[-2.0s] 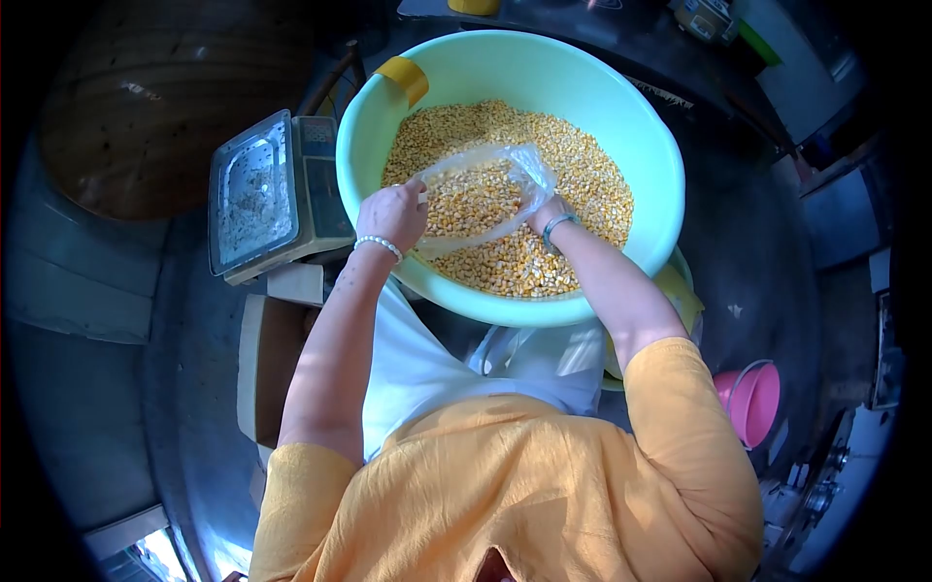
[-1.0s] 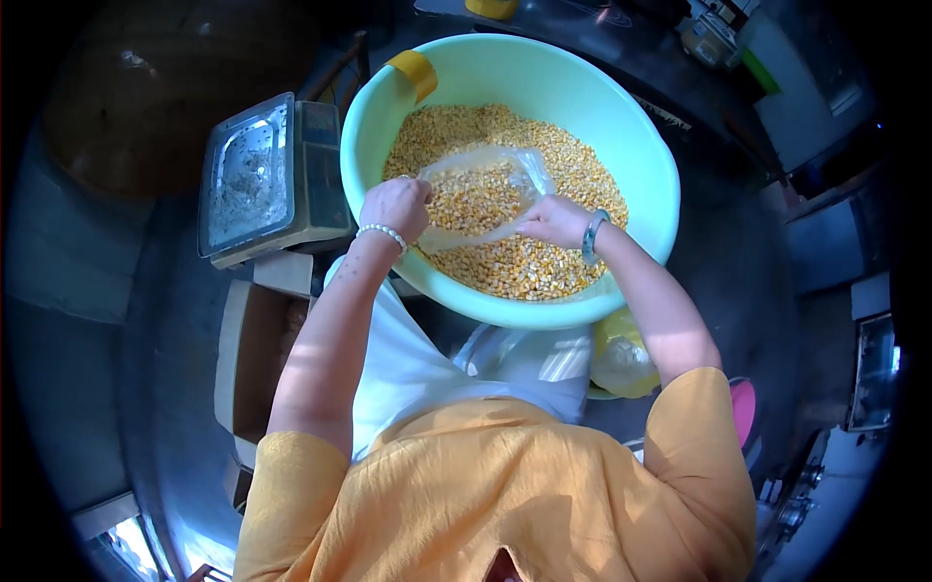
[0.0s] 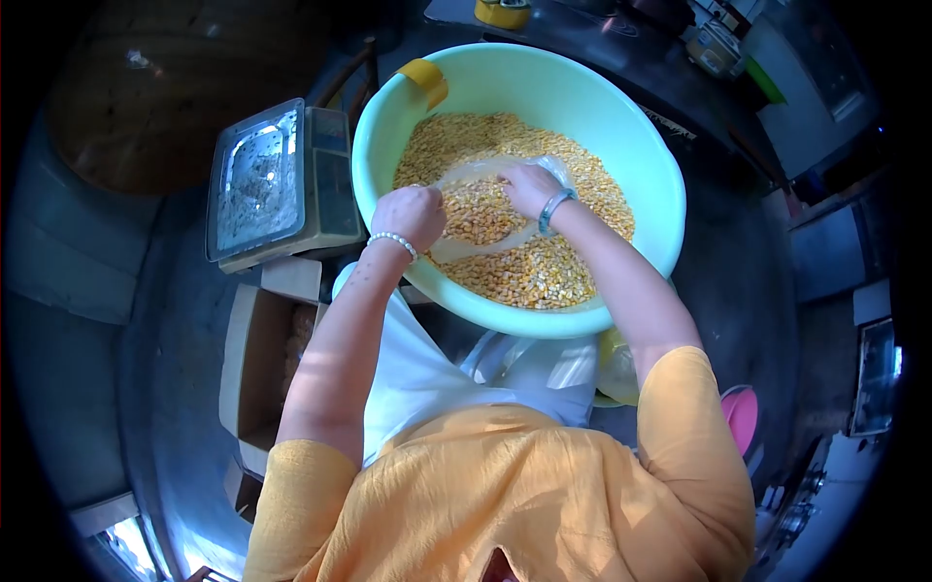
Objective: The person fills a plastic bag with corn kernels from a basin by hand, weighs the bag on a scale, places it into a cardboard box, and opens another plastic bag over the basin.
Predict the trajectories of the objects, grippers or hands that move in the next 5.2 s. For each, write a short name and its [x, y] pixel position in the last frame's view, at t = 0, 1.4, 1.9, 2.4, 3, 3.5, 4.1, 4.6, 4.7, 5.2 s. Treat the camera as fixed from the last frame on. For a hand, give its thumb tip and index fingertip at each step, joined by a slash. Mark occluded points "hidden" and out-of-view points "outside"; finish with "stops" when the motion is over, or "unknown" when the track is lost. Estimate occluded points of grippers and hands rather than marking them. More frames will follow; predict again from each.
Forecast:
left hand: [432, 214]/[433, 209] [435, 209]/[440, 191] [438, 208]/[438, 195] stops
right hand: [511, 186]/[500, 179] [534, 222]/[535, 221] [535, 221]/[538, 222] [550, 240]/[556, 239] [484, 179]/[493, 180] [501, 181]/[494, 182] [521, 250]/[526, 237] [510, 259]/[525, 258] stops

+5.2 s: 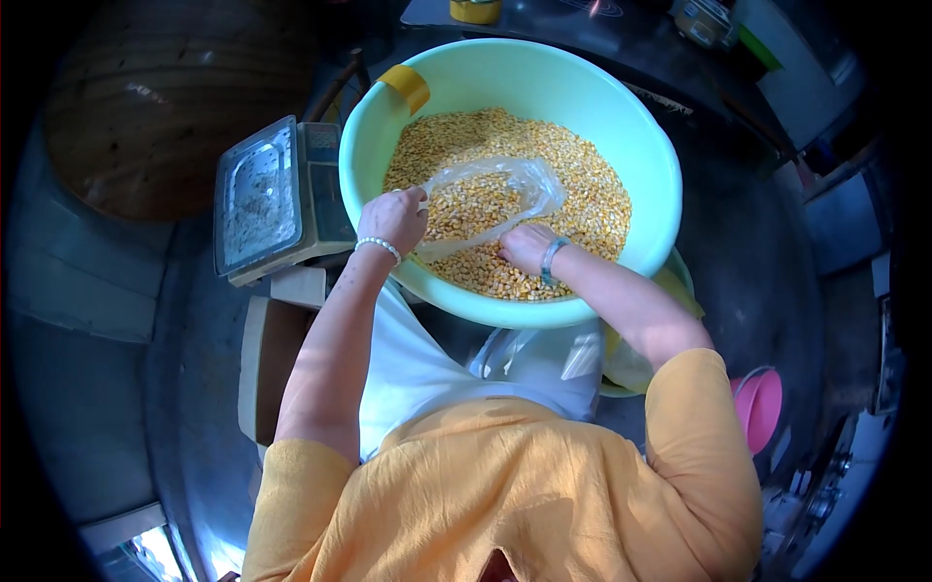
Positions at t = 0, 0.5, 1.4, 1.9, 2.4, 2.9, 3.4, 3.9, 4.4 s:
right hand: [505, 252]/[512, 251] [476, 204]/[492, 209] [488, 235]/[481, 246] [511, 262]/[528, 249] [516, 263]/[518, 254] [520, 256]/[526, 255] [513, 254]/[527, 254] [478, 178]/[491, 175] [491, 180]/[488, 181]

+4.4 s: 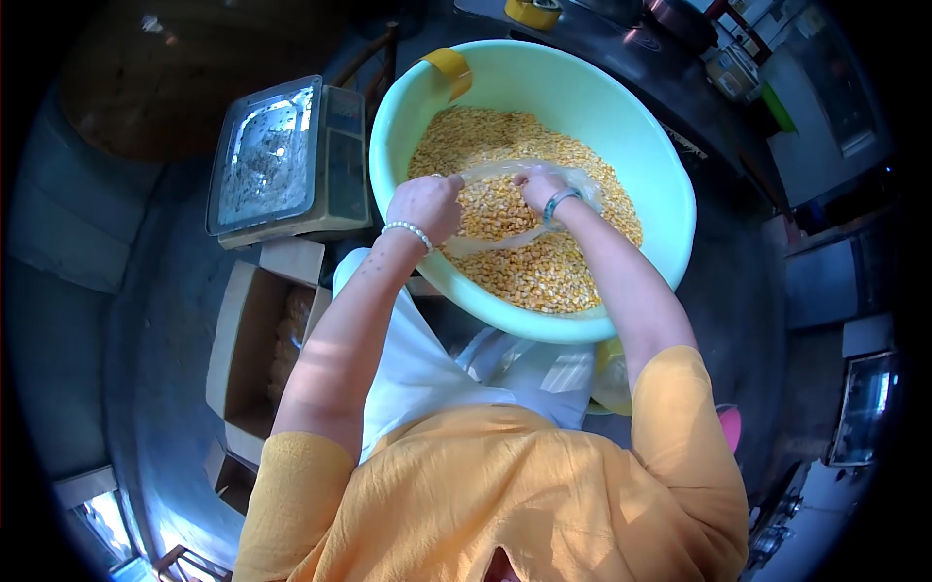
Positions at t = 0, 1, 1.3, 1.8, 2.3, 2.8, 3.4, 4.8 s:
clear plastic bag of corn kernels: [505, 207] [520, 210] [522, 212] [519, 212] [521, 212] [504, 210] [504, 207] [524, 192]
left hand: [451, 203]/[455, 191] [463, 203]/[462, 188] [466, 206]/[469, 184] [461, 202]/[464, 187] [463, 204]/[464, 190] [460, 199]/[462, 191] [456, 196]/[459, 187] [470, 157]/[469, 163]
right hand: [523, 186]/[519, 187] [508, 276]/[511, 269] [505, 281]/[510, 273] [504, 284]/[508, 277] [501, 278]/[512, 278] [503, 209]/[514, 215] [509, 188]/[506, 182] [579, 161]/[569, 157]

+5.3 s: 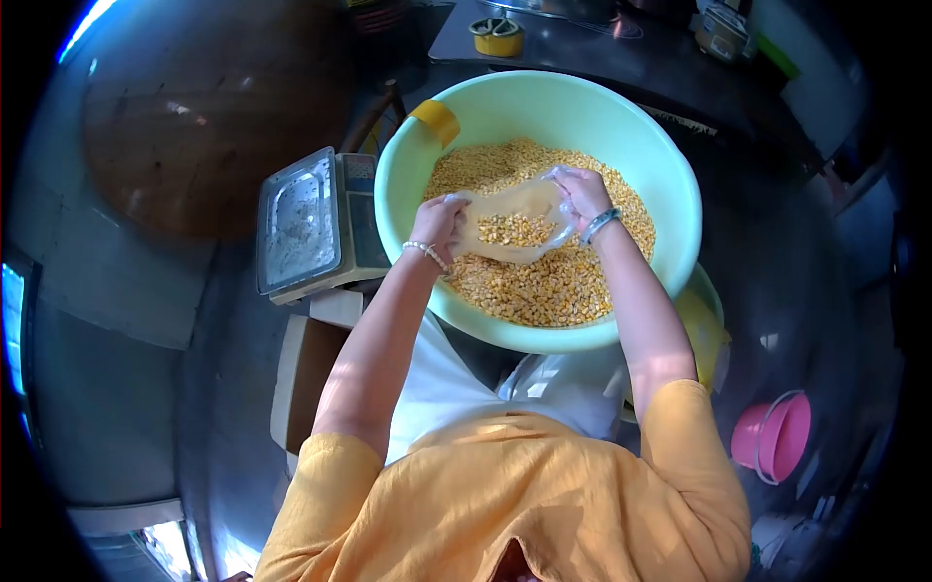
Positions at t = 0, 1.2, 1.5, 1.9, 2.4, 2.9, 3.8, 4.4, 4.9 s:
clear plastic bag of corn kernels: [511, 221] [474, 200] [380, 173] [292, 204] [291, 208] stops
left hand: [464, 198]/[460, 205] [387, 180]/[386, 190] [264, 184]/[268, 189] [222, 219]/[226, 222] [242, 225]/[245, 225] [246, 239]/[249, 242] [289, 246]/[283, 243] [466, 229]/[464, 223] [496, 254]/[479, 233]
right hand: [553, 170]/[548, 174] [487, 130]/[486, 136] [364, 91]/[366, 103] [272, 146]/[276, 155] [251, 157]/[257, 160] [252, 169]/[242, 163] [302, 179]/[297, 182] [494, 249]/[486, 243] [516, 253]/[518, 246]

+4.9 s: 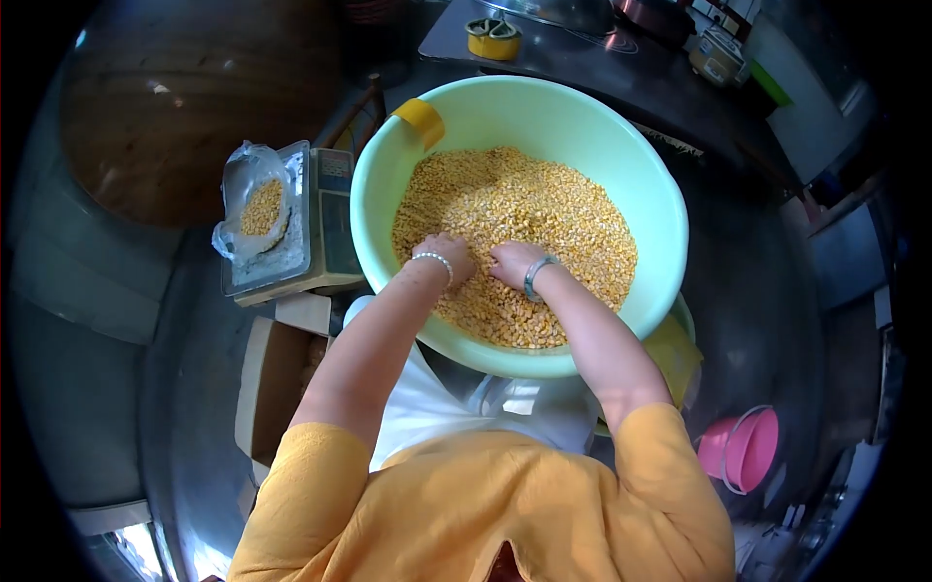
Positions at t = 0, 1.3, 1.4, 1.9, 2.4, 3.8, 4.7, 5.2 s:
left hand: [476, 269]/[458, 245] [468, 274]/[468, 270] [468, 272]/[469, 268] [471, 256]/[469, 253] [477, 261]/[478, 252] [263, 275]/[251, 266] [268, 197]/[256, 199] [270, 202]/[259, 203]

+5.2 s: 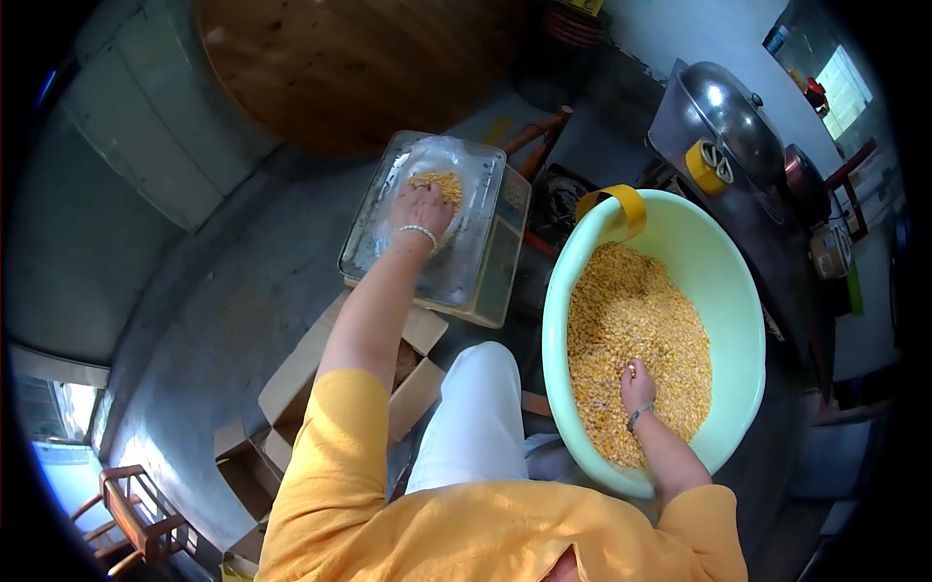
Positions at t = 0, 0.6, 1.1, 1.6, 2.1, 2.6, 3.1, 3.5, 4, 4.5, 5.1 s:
left hand: [450, 203]/[432, 194] [425, 192]/[424, 192] [602, 308]/[598, 302] [602, 377]/[598, 372] [629, 374]/[617, 371] [634, 364]/[628, 360] [437, 201]/[426, 199] [449, 212]/[429, 201] [430, 203]/[429, 203] [565, 246]/[559, 241] [599, 366]/[596, 363]

